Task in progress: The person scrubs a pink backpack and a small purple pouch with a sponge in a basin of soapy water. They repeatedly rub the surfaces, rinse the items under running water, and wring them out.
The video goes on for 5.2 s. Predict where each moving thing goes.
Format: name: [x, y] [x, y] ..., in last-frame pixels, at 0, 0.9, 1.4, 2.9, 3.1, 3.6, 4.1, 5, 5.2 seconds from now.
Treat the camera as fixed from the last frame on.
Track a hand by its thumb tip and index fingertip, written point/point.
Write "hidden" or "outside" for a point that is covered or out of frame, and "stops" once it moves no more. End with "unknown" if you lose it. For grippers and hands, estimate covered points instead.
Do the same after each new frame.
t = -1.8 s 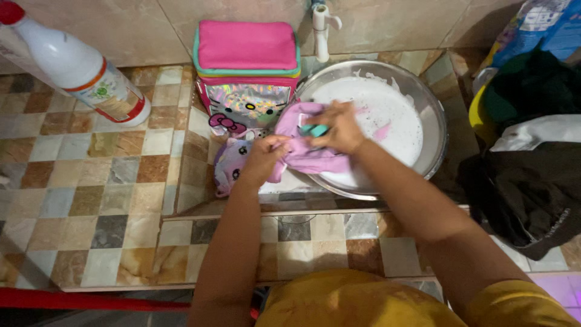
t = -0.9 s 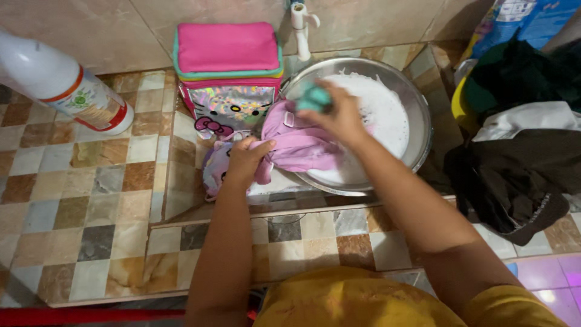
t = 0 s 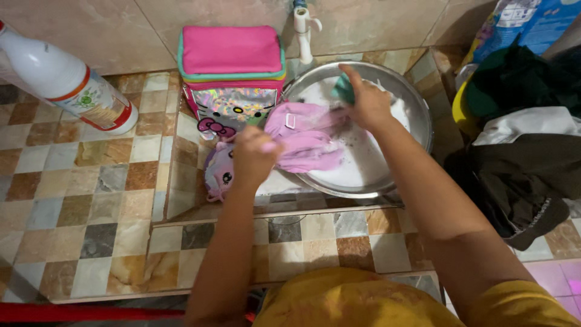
small pink backpack: [300, 140] [303, 141] [308, 154] [303, 151] [299, 165] [296, 165] [297, 167] [300, 159] [298, 153]
teal scrub brush: [345, 88] [379, 54] [346, 90] [342, 81] [273, 111] [262, 126] [261, 134] [264, 146] [313, 110]
left hand: [283, 144]/[273, 146] [272, 102]/[272, 94] [281, 159]/[280, 139] [268, 148]/[263, 148] [269, 149]/[262, 148] [265, 148]/[265, 147] [260, 149]/[264, 147] [258, 148]/[262, 145] [248, 145]/[252, 139]
right hand: [340, 107]/[341, 66] [365, 75]/[365, 63] [333, 120]/[354, 62] [333, 120]/[332, 72] [279, 152]/[281, 103] [270, 147]/[265, 118] [272, 148]/[268, 127] [273, 160]/[261, 135] [312, 127]/[310, 104]

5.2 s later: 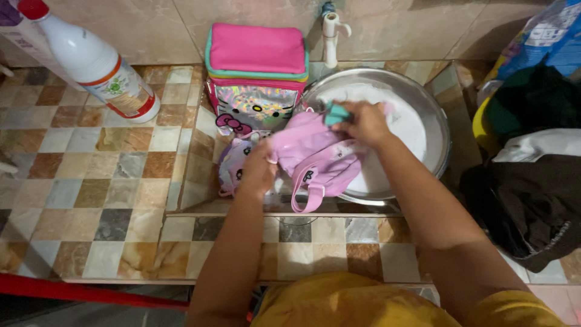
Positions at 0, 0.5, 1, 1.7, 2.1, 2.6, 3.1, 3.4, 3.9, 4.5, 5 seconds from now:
teal scrub brush: [337, 114] [351, 90] [366, 83] [291, 151] [371, 117] [301, 141] [321, 130] [316, 131] [321, 122] [372, 100] [288, 145]
left hand: [269, 143]/[273, 138] [308, 150]/[295, 136] [248, 139]/[247, 150] [284, 155]/[287, 155] [286, 161]/[289, 153] [290, 155]/[291, 153] [288, 154]/[290, 154] [285, 153]/[288, 151] [285, 151]/[286, 150] [289, 150]/[283, 143] [288, 154]/[289, 147]
right hand: [334, 132]/[334, 109] [339, 131]/[341, 107] [352, 108]/[343, 82] [304, 161]/[289, 133] [375, 126]/[370, 105] [303, 159]/[298, 128] [309, 151]/[303, 123] [312, 148]/[303, 122] [315, 139]/[309, 114] [361, 116]/[370, 92] [303, 143]/[298, 130]

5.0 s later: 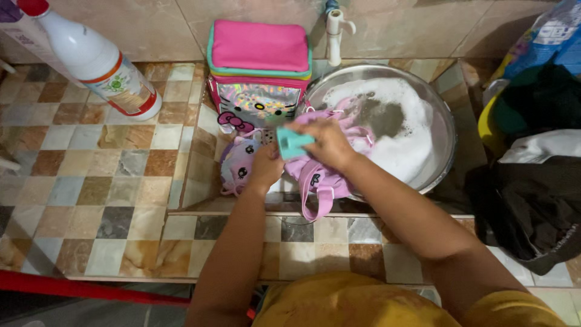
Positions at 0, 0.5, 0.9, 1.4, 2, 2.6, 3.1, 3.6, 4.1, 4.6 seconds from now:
small pink backpack: [325, 163] [325, 153] [319, 154] [327, 155] [324, 155] [323, 161] [322, 152] [322, 151] [320, 150] [318, 160]
teal scrub brush: [293, 143] [386, 87] [331, 88] [339, 102] [331, 121] [316, 125] [373, 109] [373, 94] [371, 97] [300, 130]
left hand: [294, 151]/[295, 144] [273, 141]/[271, 140] [239, 133]/[240, 136] [246, 140]/[245, 139] [291, 141]/[290, 146] [290, 139]/[297, 146] [292, 152]/[295, 144] [293, 148]/[288, 143] [291, 146]/[292, 143] [287, 145]/[292, 142]
right hand: [308, 140]/[304, 127] [375, 102]/[388, 80] [335, 125]/[321, 113] [341, 123]/[342, 121] [327, 142]/[323, 116] [320, 135]/[314, 113] [387, 116]/[379, 97] [388, 103]/[386, 81] [369, 101]/[368, 90] [299, 142]/[294, 122]

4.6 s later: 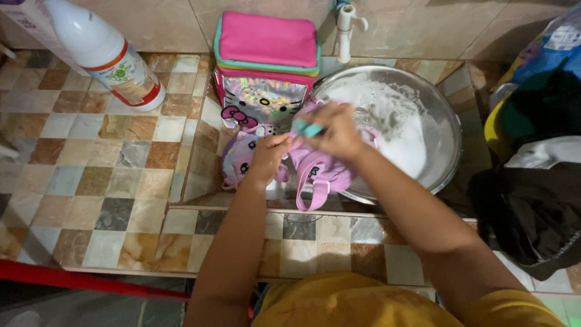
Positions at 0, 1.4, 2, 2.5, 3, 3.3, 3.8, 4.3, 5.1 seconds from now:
small pink backpack: [322, 159] [328, 154] [323, 163] [325, 166] [325, 155] [324, 166] [326, 157] [340, 150] [339, 150]
teal scrub brush: [306, 128] [332, 115] [302, 129] [303, 141] [334, 120] [306, 138] [316, 133] [372, 101] [388, 102]
left hand: [291, 143]/[296, 139] [294, 141]/[299, 140] [290, 142]/[296, 140] [290, 142]/[294, 140] [292, 142]/[295, 143] [291, 144]/[295, 141] [296, 140]/[297, 146] [319, 143]/[316, 130] [313, 135]/[312, 133]
right hand: [305, 140]/[300, 120] [315, 134]/[317, 113] [306, 139]/[304, 118] [307, 153]/[304, 126] [318, 136]/[320, 113] [309, 149]/[304, 127] [316, 149]/[312, 124] [360, 125]/[350, 97] [356, 113]/[355, 105]

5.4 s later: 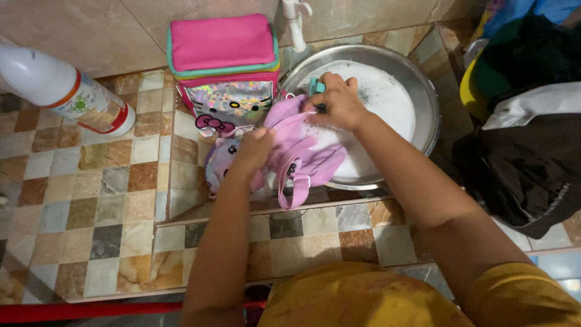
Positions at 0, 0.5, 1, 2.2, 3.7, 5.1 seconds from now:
small pink backpack: [303, 144] [303, 157] [303, 148] [302, 147] stops
teal scrub brush: [320, 89] [273, 136] [299, 112] [293, 108] [324, 99] [303, 96]
right hand: [314, 125]/[308, 110] [286, 140]/[270, 107] [289, 135]/[275, 107] [285, 135]/[277, 102] [321, 120]/[319, 90] [293, 122]/[295, 92]

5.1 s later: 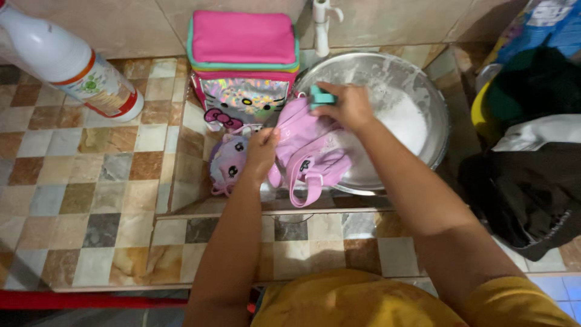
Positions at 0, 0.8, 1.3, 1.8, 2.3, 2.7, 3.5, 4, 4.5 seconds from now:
small pink backpack: [310, 145] [311, 149] [310, 145] [310, 157] [306, 153] [302, 154] [306, 145] stops
teal scrub brush: [320, 98] [318, 102] [357, 82] [288, 126] [285, 124] [283, 123] [330, 82] [325, 88] [327, 78]
left hand: [278, 131]/[280, 135] [277, 136]/[279, 139] [277, 133]/[274, 135] [275, 134]/[273, 133] [272, 138]/[274, 134] [269, 137]/[273, 132] [269, 131]/[265, 124] [284, 137]/[275, 125] [278, 127]/[276, 133]
right hand: [308, 123]/[312, 94] [307, 124]/[304, 96] [348, 104]/[354, 77] [295, 136]/[289, 105] [298, 131]/[284, 111] [293, 134]/[282, 111] [327, 117]/[315, 90] [313, 118]/[311, 107] [309, 109]/[325, 59]

